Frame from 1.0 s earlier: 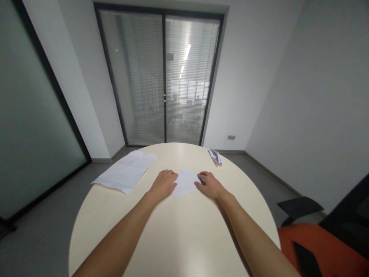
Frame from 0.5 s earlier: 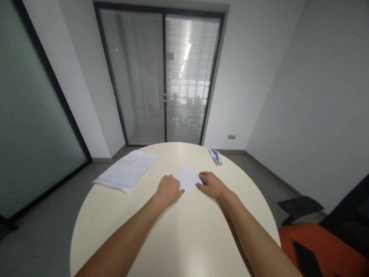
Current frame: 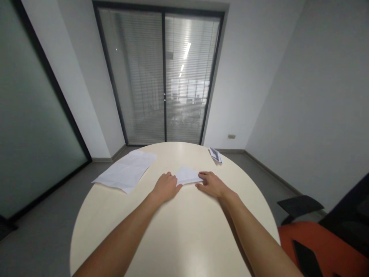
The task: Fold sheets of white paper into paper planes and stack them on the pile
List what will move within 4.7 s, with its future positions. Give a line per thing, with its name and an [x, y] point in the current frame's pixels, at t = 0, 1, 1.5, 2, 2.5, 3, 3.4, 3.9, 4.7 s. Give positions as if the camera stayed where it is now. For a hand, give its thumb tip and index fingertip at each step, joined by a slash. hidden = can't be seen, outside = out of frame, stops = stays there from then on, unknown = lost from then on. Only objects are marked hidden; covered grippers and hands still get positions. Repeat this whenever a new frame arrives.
left hand: [182, 185]/[176, 184] [174, 179]/[175, 180] [172, 178]/[174, 175] [171, 179]/[175, 175] [176, 182]/[182, 182] [180, 184]/[182, 184] [181, 185]/[183, 182] [179, 182]/[182, 181] [178, 181]/[179, 181]
right hand: [197, 184]/[197, 179] [204, 179]/[201, 180] [204, 176]/[202, 176] [203, 176]/[202, 174] [204, 175]/[202, 172] [204, 176]/[200, 169] [188, 187]/[185, 177] [194, 182]/[192, 173] [194, 181]/[192, 174]

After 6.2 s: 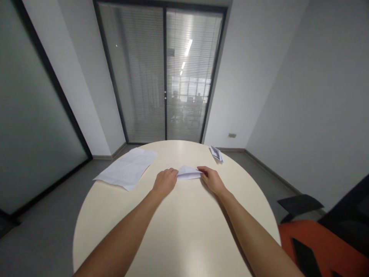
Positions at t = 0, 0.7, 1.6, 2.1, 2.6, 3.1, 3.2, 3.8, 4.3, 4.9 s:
small folded white paper: [187, 172] [187, 171] [186, 167] [185, 169] [185, 172] [185, 176] [186, 179] [189, 181] stops
left hand: [176, 176]/[177, 175] [172, 171]/[170, 172] [179, 171]/[178, 169] [184, 174]/[183, 165] [180, 172]/[182, 169] [183, 185]/[185, 178] [185, 188]/[187, 181] [186, 189]/[192, 183] stops
right hand: [202, 174]/[196, 168] [204, 170]/[203, 169] [194, 169]/[194, 166] [187, 176]/[186, 172] [188, 179]/[185, 178] [188, 180]/[185, 180] [190, 181]/[185, 178] [194, 180]/[191, 171] [193, 180]/[189, 171] [200, 182]/[197, 181]

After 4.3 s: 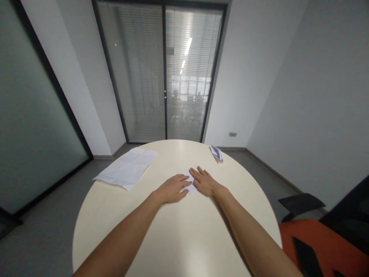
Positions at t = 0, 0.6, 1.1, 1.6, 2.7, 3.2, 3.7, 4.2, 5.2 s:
left hand: [187, 191]/[194, 184] [188, 190]/[192, 183] [185, 189]/[189, 180] [187, 192]/[190, 180] [184, 185]/[185, 175] [183, 183]/[185, 176] [182, 180]/[185, 177] [182, 181]/[184, 180] [179, 176]/[180, 177]
right hand: [193, 180]/[189, 171] [201, 181]/[198, 180] [197, 177]/[194, 176] [193, 181]/[188, 173] [190, 190]/[186, 182] [189, 189]/[185, 182] [190, 182]/[188, 184] [194, 176]/[194, 180] [193, 175]/[192, 177]

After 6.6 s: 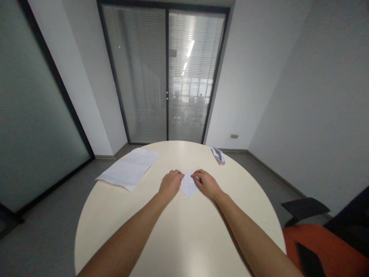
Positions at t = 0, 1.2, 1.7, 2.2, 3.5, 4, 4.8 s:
small folded white paper: [189, 184] [190, 191] [192, 190] [189, 182] [189, 174] [189, 182] [189, 181]
left hand: [180, 179]/[185, 178] [185, 186]/[184, 187] [186, 185]/[186, 182] [182, 175]/[184, 175] [179, 172]/[182, 171] [177, 183]/[183, 181] [181, 186]/[186, 184]
right hand: [195, 179]/[191, 177] [200, 181]/[196, 181] [196, 177]/[195, 173] [193, 177]/[193, 170] [200, 177]/[193, 174] [201, 182]/[192, 181] [198, 187]/[190, 181]

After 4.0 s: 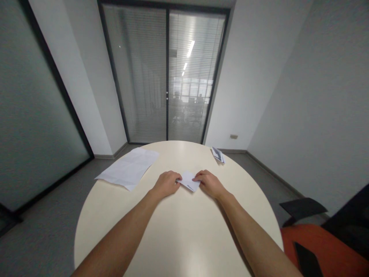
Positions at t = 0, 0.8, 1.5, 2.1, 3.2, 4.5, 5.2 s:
left hand: [177, 183]/[183, 181] [181, 186]/[186, 183] [181, 179]/[183, 179] [179, 180]/[187, 175] [185, 183]/[186, 185] [187, 189]/[188, 182] [187, 189]/[189, 180]
right hand: [201, 182]/[192, 181] [198, 187]/[190, 181] [197, 178]/[194, 177] [198, 181]/[191, 175] [194, 185]/[188, 182] [196, 187]/[192, 186] [192, 188]/[188, 187]

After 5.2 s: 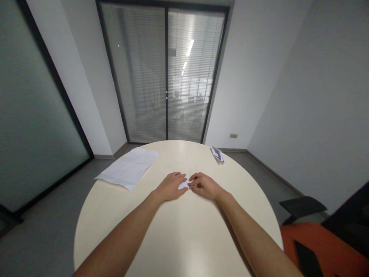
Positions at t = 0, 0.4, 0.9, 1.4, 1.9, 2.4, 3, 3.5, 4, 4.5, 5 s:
small folded white paper: [186, 184] [188, 182] [188, 181] [188, 179] [189, 176] [190, 176] [191, 177] [189, 177] [187, 178] stops
left hand: [187, 188]/[188, 180] [187, 187]/[187, 180] [186, 185]/[186, 179] [183, 182]/[186, 178] [180, 178]/[181, 177] [180, 178]/[181, 177] [184, 179]/[185, 179] [182, 179]/[184, 171] [182, 178]/[184, 177] [182, 179]/[184, 179] [183, 182]/[184, 178]
right hand: [191, 188]/[187, 187] [196, 186]/[192, 184] [198, 184]/[194, 182] [199, 180]/[195, 180] [202, 176]/[198, 175] [201, 172]/[199, 171] [199, 170]/[196, 168] [195, 174]/[191, 170] [193, 179]/[189, 174] [191, 185]/[187, 182] [191, 186]/[186, 183]

